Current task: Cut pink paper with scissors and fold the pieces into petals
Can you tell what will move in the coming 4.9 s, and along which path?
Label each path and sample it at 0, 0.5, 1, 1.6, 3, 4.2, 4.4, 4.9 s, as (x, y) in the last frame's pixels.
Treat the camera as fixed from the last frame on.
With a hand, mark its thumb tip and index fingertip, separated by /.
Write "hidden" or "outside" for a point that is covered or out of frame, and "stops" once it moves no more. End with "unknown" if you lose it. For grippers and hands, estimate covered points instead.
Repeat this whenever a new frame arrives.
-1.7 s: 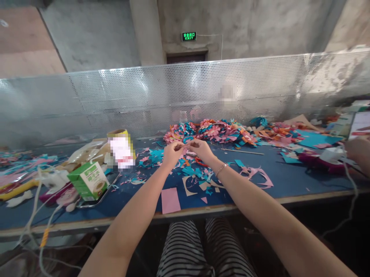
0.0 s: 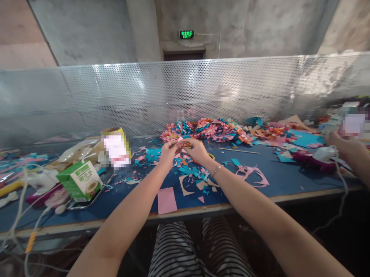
right hand: (184, 147)/(179, 143) (191, 141)/(184, 140) (190, 145)/(185, 143) (191, 145)/(184, 144) (186, 145)/(184, 144) (184, 142)/(184, 144) (184, 142)/(184, 144) (184, 142)/(186, 140)

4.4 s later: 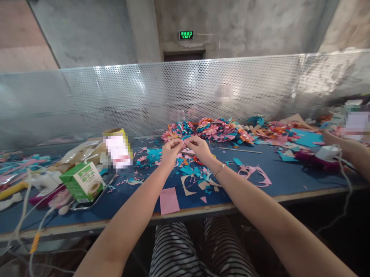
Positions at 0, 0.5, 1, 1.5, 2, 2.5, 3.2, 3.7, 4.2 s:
left hand: (185, 143)/(183, 142) (185, 143)/(183, 143) (184, 145)/(182, 140) (186, 145)/(184, 145) (186, 145)/(184, 144) (187, 146)/(186, 145) (187, 149)/(186, 149) (183, 145)/(181, 144) (182, 145)/(181, 145)

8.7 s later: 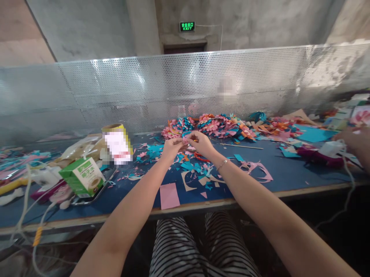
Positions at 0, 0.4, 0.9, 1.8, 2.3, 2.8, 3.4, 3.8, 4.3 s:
left hand: (187, 142)/(186, 141) (187, 140)/(187, 140) (188, 141)/(188, 140) (189, 142)/(188, 140) (189, 144)/(187, 142) (189, 141)/(188, 141) (189, 143)/(189, 149) stops
right hand: (188, 139)/(188, 140) (187, 140)/(188, 140) (188, 139)/(188, 141) (188, 139)/(189, 139) (189, 135)/(191, 139) (187, 140)/(188, 141) (187, 139)/(189, 143) (187, 141)/(192, 147) (187, 139)/(189, 144)

